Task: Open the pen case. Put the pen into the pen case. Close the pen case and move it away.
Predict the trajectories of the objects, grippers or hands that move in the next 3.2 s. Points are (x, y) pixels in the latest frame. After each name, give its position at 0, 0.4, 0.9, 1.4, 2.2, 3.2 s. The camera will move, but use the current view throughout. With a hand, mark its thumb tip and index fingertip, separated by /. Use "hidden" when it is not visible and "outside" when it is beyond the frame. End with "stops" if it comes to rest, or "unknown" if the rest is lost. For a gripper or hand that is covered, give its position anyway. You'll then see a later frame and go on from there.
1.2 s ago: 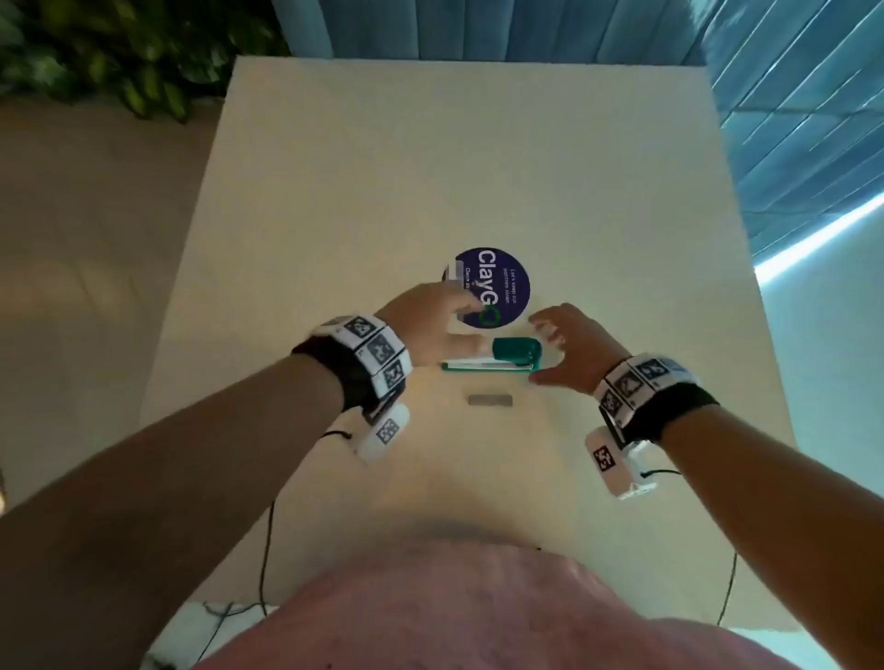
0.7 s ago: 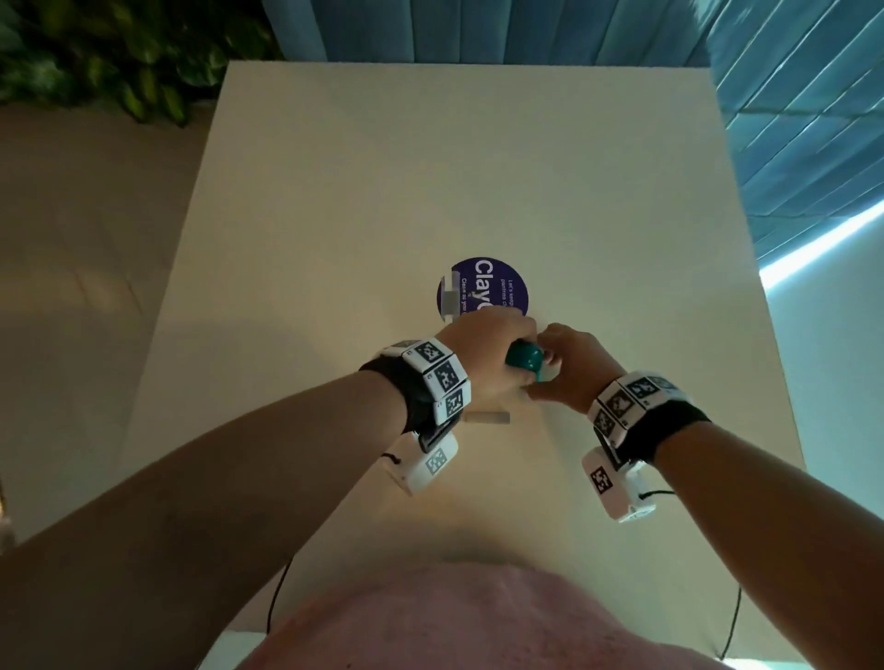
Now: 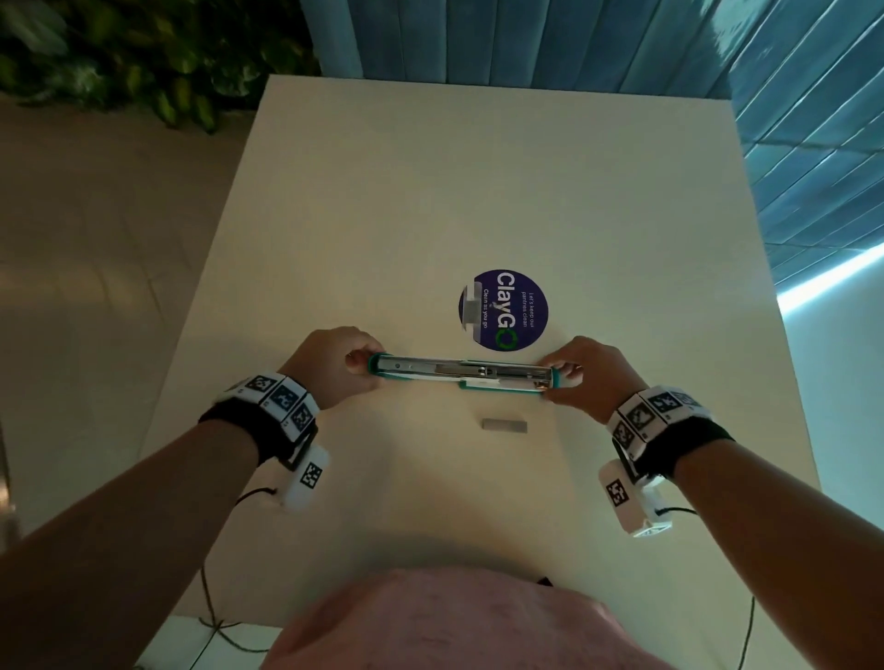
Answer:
teal and white stapler: (470, 373) (458, 371) (465, 372) (463, 372) (460, 372) (527, 372)
strip of metal staples: (504, 426) (504, 426) (521, 403) (538, 380) (514, 374) hidden
left hand: (380, 382)/(386, 359) (381, 384)/(385, 358) (381, 384)/(385, 357) (382, 383)/(386, 358) (382, 383)/(384, 358) (531, 386)/(538, 356)
right hand: (545, 398)/(536, 370) (497, 422)/(496, 389) (505, 414)/(501, 411) (528, 377)/(522, 372) (515, 372)/(504, 370) (541, 397)/(536, 371)

